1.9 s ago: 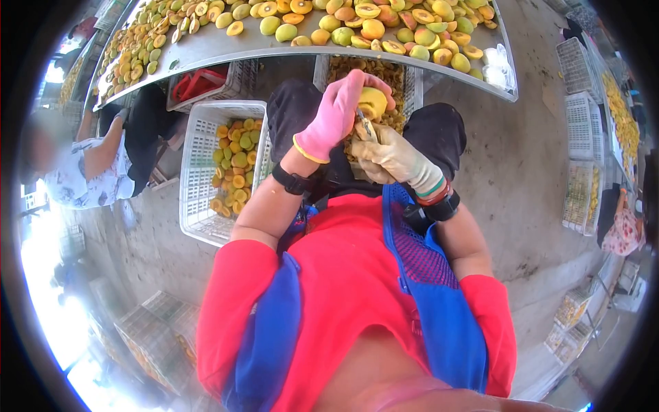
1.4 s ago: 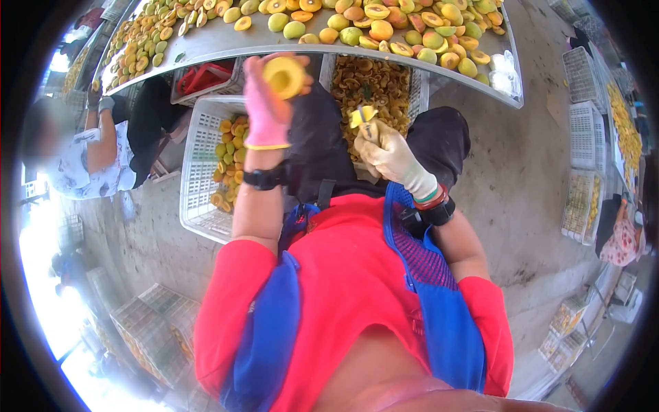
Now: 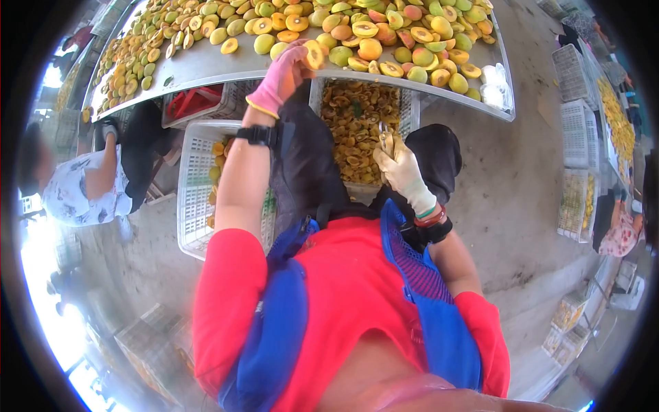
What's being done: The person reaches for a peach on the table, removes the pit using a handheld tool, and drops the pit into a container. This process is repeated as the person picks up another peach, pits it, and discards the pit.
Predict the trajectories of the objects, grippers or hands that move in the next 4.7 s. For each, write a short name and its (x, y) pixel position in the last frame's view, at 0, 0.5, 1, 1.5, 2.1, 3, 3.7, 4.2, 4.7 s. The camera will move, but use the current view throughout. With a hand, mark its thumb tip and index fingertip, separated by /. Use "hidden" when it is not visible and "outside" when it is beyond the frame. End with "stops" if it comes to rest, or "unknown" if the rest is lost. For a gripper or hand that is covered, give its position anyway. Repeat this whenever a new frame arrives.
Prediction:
metal pitting tool: (385, 140) (373, 139) (373, 157) (371, 170) (373, 159) (374, 150) (382, 134) (427, 134) (422, 136)
orange peach half: (312, 56) (369, 128) (377, 145) (379, 153) hidden hidden hidden hidden hidden
green peach half: (279, 50) (279, 50) (279, 50) (279, 50) (279, 50) (303, 53) (366, 113) (395, 133) (394, 136)
left hand: (305, 46)/(318, 45) (352, 103)/(380, 105) (370, 116)/(385, 131) (356, 111)/(394, 140) (248, 113)/(245, 113) (306, 58)/(304, 39) (348, 84)/(382, 96) (385, 130)/(398, 113) (392, 137)/(398, 117)
right hand: (376, 156)/(378, 154) (366, 156)/(373, 147) (368, 170)/(375, 163) (363, 185)/(368, 190) (363, 171)/(369, 177) (365, 158)/(371, 164) (373, 159)/(369, 154) (402, 137)/(407, 134) (397, 143)/(406, 139)

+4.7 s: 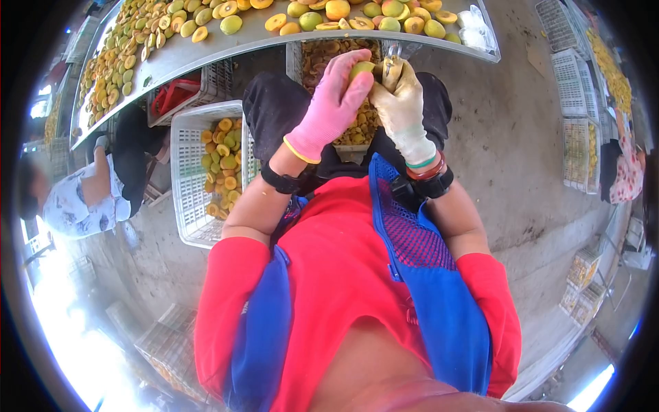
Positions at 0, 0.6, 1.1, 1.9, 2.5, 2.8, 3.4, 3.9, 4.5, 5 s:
metal pitting tool: (391, 69) (355, 84) (355, 91) (357, 98) (353, 108) (352, 109) (347, 119) (339, 113) (352, 89) (367, 97)
green peach half: (361, 72) (340, 70) (344, 69) (349, 71) (345, 79) (347, 80) (350, 93) (327, 77) hidden hidden
left hand: (358, 72)/(363, 54) (316, 48)/(345, 46) (324, 64)/(347, 52) (339, 54)/(358, 54) (317, 54)/(357, 66) (314, 61)/(354, 66) (331, 70)/(363, 85) (291, 42)/(341, 62) (198, 92)/(186, 93) (282, 18)/(260, 20)
right hand: (366, 79)/(376, 75) (340, 98)/(344, 105) (342, 111)/(350, 113) (338, 113)/(346, 119) (341, 130)/(352, 130) (339, 132)/(345, 132) (337, 136)/(343, 134) (334, 142)/(343, 143) (342, 103)/(347, 104) (358, 108)/(362, 109)

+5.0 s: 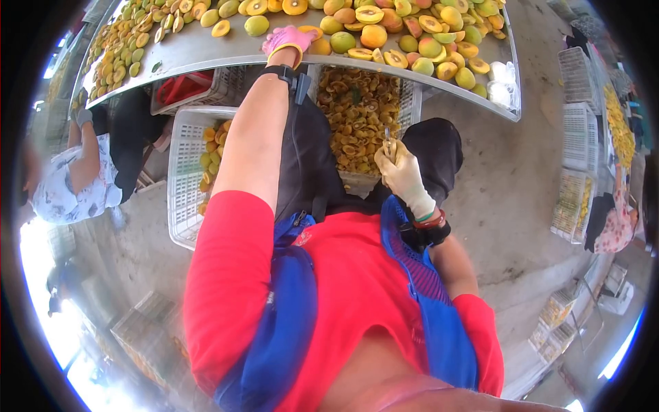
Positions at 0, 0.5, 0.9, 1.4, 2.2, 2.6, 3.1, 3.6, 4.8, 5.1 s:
metal pitting tool: (389, 146) (379, 130) (369, 150) (350, 202) (368, 157) (368, 154) (380, 150) (376, 152) (356, 161) (355, 161)
orange peach half: (310, 33) (337, 70) (369, 133) (323, 141) hidden hidden hidden hidden hidden hidden
orange peach half: (320, 46) (320, 46) (320, 46) (320, 46) hidden hidden (323, 44) (323, 103) (336, 152) (340, 153)
left hand: (315, 33)/(290, 29) (334, 54)/(343, 56) (359, 122)/(377, 121) (289, 120)/(327, 118) (321, 52)/(305, 43) (331, 52)/(322, 41) (315, 32)/(331, 32) (295, 74)/(336, 78) (295, 111)/(359, 132) (304, 111)/(360, 134)
right hand: (378, 156)/(382, 157) (369, 154)/(366, 148) (357, 164)/(367, 162) (339, 222)/(346, 222) (355, 168)/(361, 171) (356, 159)/(361, 164) (365, 155)/(370, 161) (368, 174)/(363, 168) (346, 179)/(349, 169) (346, 178)/(350, 168)

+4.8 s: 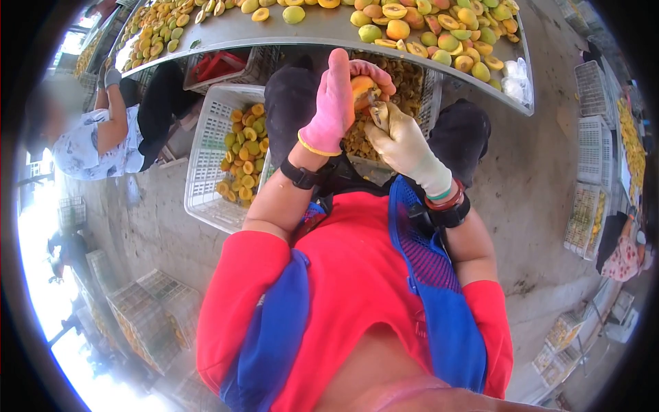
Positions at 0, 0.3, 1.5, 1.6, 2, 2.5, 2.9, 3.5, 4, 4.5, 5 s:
metal pitting tool: (378, 111) (377, 114) (377, 128) (377, 128) (367, 125) (401, 100) (390, 100) (392, 101) (388, 88) (391, 104) (389, 105)
orange peach half: (361, 93) (364, 95) (376, 105) (375, 106) (368, 90) hidden hidden hidden hidden hidden hidden
green peach half: (293, 14) (293, 14) (293, 14) (293, 14) (293, 14) (293, 14) (297, 13) (337, 18) (374, 71) (385, 78) (384, 78)
left hand: (331, 49)/(382, 81) (338, 50)/(383, 85) (364, 67)/(390, 104) (365, 70)/(388, 105) (342, 52)/(377, 79) (255, 50)/(238, 45) (307, 18)/(296, 5) outside/(340, 6) (353, 39)/(384, 48) (366, 52)/(397, 59) (363, 52)/(396, 60)
right hand: (368, 126)/(371, 120) (368, 128)/(373, 121) (369, 148)/(374, 150) (369, 151)/(375, 152) (362, 147)/(367, 147) (389, 110)/(390, 116) (380, 106)/(385, 114) (382, 113)/(385, 113) (382, 100)/(389, 95) (379, 117)/(384, 114) (377, 120)/(380, 118)

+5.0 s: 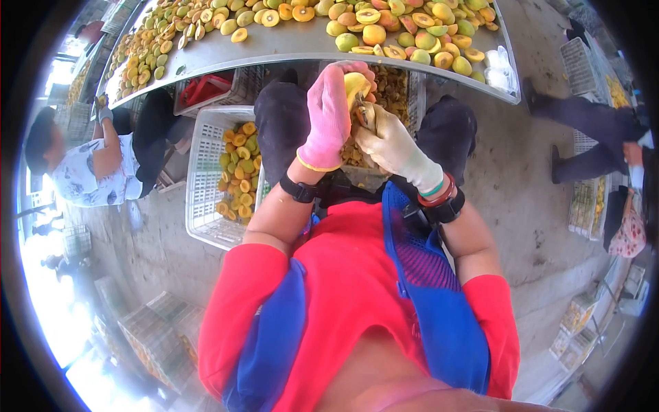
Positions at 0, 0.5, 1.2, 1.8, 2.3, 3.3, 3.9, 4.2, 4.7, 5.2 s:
metal pitting tool: (364, 114) (370, 122) (369, 123) (364, 123) (361, 124) (365, 124) (358, 131) (352, 124) (338, 122) (346, 122)
green peach half: (355, 89) (361, 97) (364, 98) (362, 97) (361, 101) (355, 95) (364, 107) (359, 96) (320, 91) hidden
left hand: (327, 67)/(365, 69) (340, 75)/(372, 76) (338, 67)/(375, 82) (341, 68)/(374, 83) (340, 74)/(368, 85) (357, 81)/(364, 72) (361, 93)/(376, 96) (351, 75)/(373, 82) (307, 70)/(321, 79) (281, 114)/(269, 91)
right hand: (354, 131)/(357, 128) (360, 137)/(364, 125) (361, 141)/(361, 129) (357, 138)/(357, 122) (355, 137)/(352, 120) (350, 136)/(353, 134) (348, 151)/(352, 150) (341, 143)/(344, 144) (335, 133)/(342, 122) (346, 132)/(353, 125)

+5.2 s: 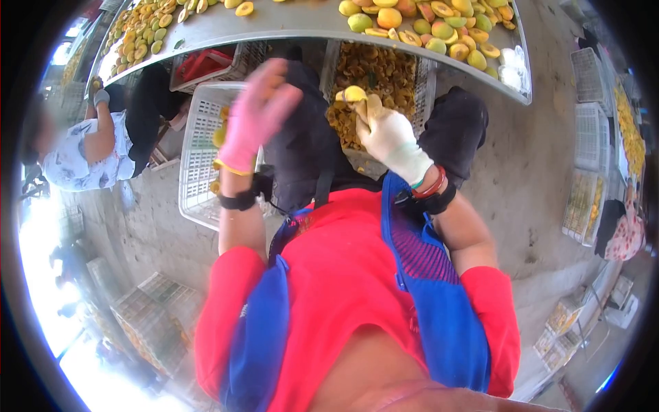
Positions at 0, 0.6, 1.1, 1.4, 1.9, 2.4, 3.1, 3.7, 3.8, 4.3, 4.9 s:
metal pitting tool: (358, 107) (368, 127) (386, 112) (388, 101) (376, 98) (388, 108) (398, 109) (412, 99) (414, 98) (416, 93) (407, 78)
orange peach half: hidden hidden hidden hidden hidden (328, 6) (363, 26) (364, 20) (373, 23) (375, 37) (405, 62)
orange peach half with pit: hidden outside outside outside outside outside (323, 6) stops
yellow peach half: hidden hidden hidden hidden outside (296, 4) stops
left hand: (290, 94)/(277, 68) (350, 64)/(349, 57) outside outside (332, 4)/outside (339, 25)/(331, 11) (370, 31)/(361, 16) outside/(380, 6) (338, 1)/(383, 5) (339, 11)/(384, 24) (394, 35)/(416, 40)
right hand: (358, 118)/(366, 111) (364, 130)/(371, 123) (385, 123)/(387, 115) (385, 113)/(390, 110) (375, 108)/(381, 103) (383, 118)/(389, 113) (392, 123)/(398, 118) (402, 113)/(410, 112) (403, 112)/(411, 111) (406, 105)/(415, 94) (400, 96)/(411, 88)

